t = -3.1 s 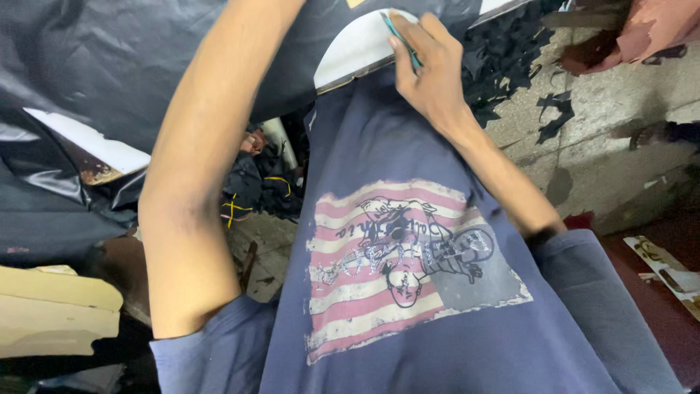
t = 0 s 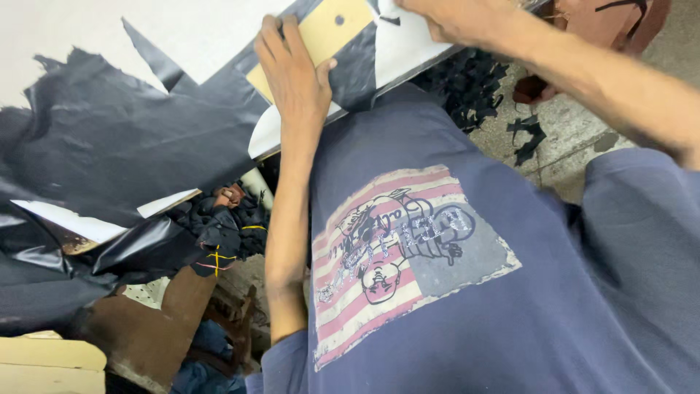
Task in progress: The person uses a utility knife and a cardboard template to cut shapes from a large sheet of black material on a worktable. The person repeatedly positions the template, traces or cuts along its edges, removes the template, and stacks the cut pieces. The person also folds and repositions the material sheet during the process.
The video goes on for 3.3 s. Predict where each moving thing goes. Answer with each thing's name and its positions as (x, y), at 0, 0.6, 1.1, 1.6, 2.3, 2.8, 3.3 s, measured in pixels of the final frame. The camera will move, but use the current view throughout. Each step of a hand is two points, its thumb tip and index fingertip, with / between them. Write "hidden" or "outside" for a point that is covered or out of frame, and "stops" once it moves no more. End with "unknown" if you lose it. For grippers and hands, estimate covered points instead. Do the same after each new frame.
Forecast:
teal utility knife: hidden (447, 4) hidden hidden hidden outside hidden
narrow tan cardboard template with hole: (317, 42) outside outside outside hidden hidden hidden
large ragged black leather sheet: (137, 131) (137, 131) (137, 131) (137, 131) (137, 131) (137, 131) (151, 110)
left hand: (331, 59)/(291, 14) outside outside outside outside outside (304, 76)/(260, 76)

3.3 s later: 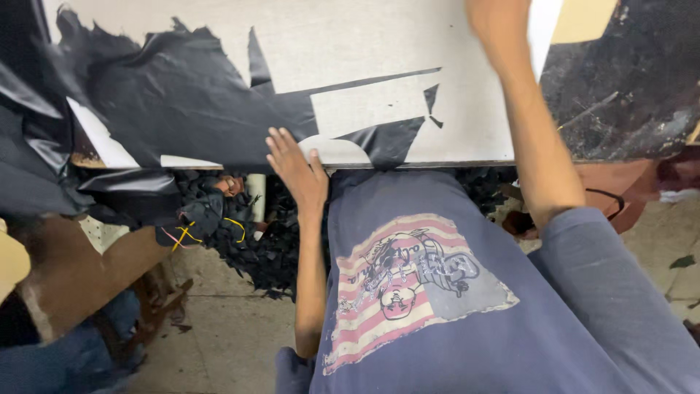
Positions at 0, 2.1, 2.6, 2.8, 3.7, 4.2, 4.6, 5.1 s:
teal utility knife: hidden (424, 76) (408, 119) (402, 122) (514, 82) (456, 92) (411, 99) (355, 107)
cardboard template with red writing: (585, 20) hidden hidden hidden hidden hidden hidden (326, 97)
large ragged black leather sheet: (180, 98) (270, 106) (272, 106) (247, 105) (250, 99) (271, 108) stops
left hand: (313, 149)/(281, 130) (203, 139)/(191, 130) (219, 161)/(185, 141) (222, 121)/(179, 93) (296, 70)/(282, 28) (172, 83)/(163, 70) (217, 149)/(188, 127) (216, 157)/(206, 144)
right hand: (430, 26)/(431, 8) (401, 67)/(413, 62) (390, 115)/(396, 116) (388, 119)/(400, 116) (484, 75)/(497, 80) unknown

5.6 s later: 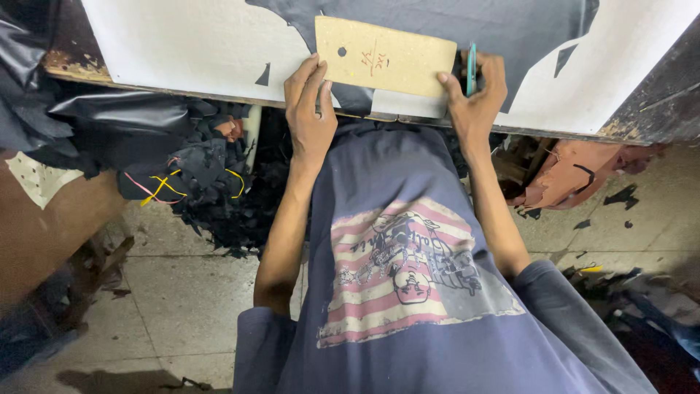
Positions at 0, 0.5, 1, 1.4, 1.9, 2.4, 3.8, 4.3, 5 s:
teal utility knife: (471, 69) (468, 93) (467, 88) (336, 24) (414, 39) (480, 52) (329, 36) (381, 61) (443, 90)
left hand: (327, 86)/(322, 65) (334, 80)/(332, 64) (335, 84)/(334, 67) (398, 98)/(357, 57) (406, 93)/(358, 51) (412, 87)/(361, 50) unknown
right hand: (438, 75)/(462, 61) (446, 89)/(462, 66) (446, 90)/(459, 76) (363, 45)/(342, 11) (417, 57)/(398, 22) (498, 72)/(488, 47) (327, 38)/(328, 12) (330, 75)/(332, 47) (383, 95)/(375, 71)

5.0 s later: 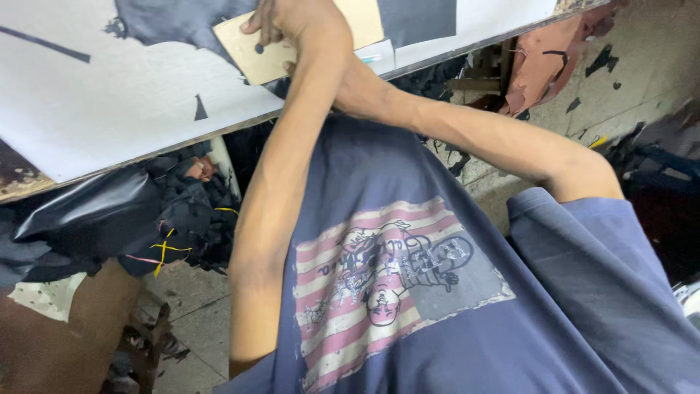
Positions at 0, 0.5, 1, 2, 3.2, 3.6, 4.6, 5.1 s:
teal utility knife: (370, 59) (386, 55) (403, 50) (385, 106) outside outside outside hidden
cardboard template with red writing: (297, 35) (312, 45) (309, 65) (297, 133) outside outside outside outside
rectangular black leather cut piece: hidden hidden (289, 39) (296, 107) (3, 57) stops
left hand: (283, 22)/(267, 13) (316, 76)/(295, 11) (316, 95)/(292, 43) (299, 139)/(300, 109) (230, 11)/outside (135, 56)/(120, 40) unknown
right hand: (315, 90)/(296, 72) (429, 59)/(411, 41) (412, 56)/(405, 54) (351, 105)/(340, 86) outside outside outside outside

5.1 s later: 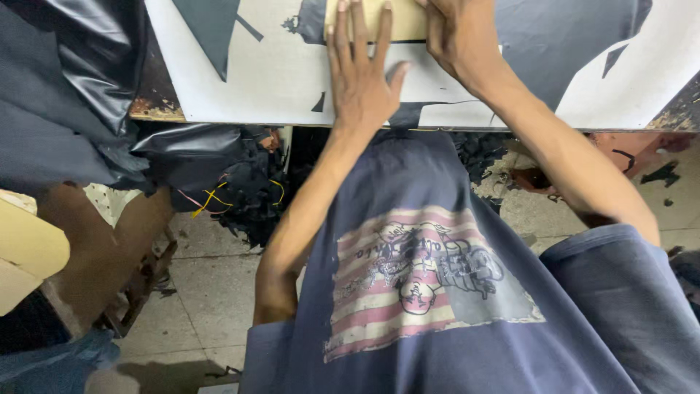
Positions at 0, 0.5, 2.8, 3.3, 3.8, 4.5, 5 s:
teal utility knife: hidden hidden (383, 101) (449, 79) (559, 81) (506, 30) (565, 99)
cardboard template with red writing: (394, 17) (429, 16) hidden hidden hidden (425, 102) (425, 102)
rectangular black leather cut piece: (210, 27) (210, 27) (210, 27) (210, 27) (210, 27) outside (501, 40)
rectangular black leather cut piece: hidden hidden hidden hidden hidden (438, 41) (578, 45)
left hand: (407, 64)/(385, 13) (438, 74)/(420, 30) unknown
right hand: (439, 14)/(428, 7) (398, 17)/outside (388, 114)/(388, 91) (395, 86)/(386, 72) (499, 81)/(492, 62) (500, 51)/(520, 34) (592, 41)/(569, 53)

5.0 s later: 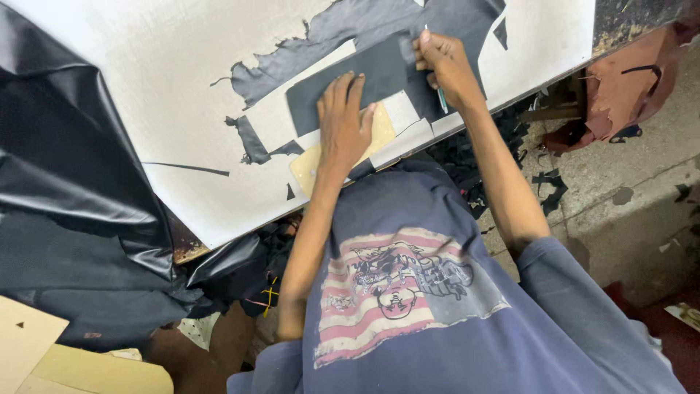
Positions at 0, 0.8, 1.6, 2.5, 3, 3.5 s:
teal utility knife: (440, 90) hidden (503, 63) (541, 50) (489, 81) (480, 40)
cardboard template with red writing: (341, 150) (324, 154) (409, 139) (567, 11) stops
large ragged black leather sheet: (405, 22) (405, 22) (405, 22) (405, 22) (408, 44) (356, 71)
left hand: (363, 109)/(354, 85) (374, 156)/(332, 125) (420, 140)/(403, 134) (316, 89)/(314, 85) (345, 16)/(331, 17) (312, 22)/(288, 1)
right hand: (420, 39)/(414, 56) outside (475, 70)/(467, 70) (521, 52)/(529, 51) (465, 87)/(480, 90) (465, 38)/(460, 48)

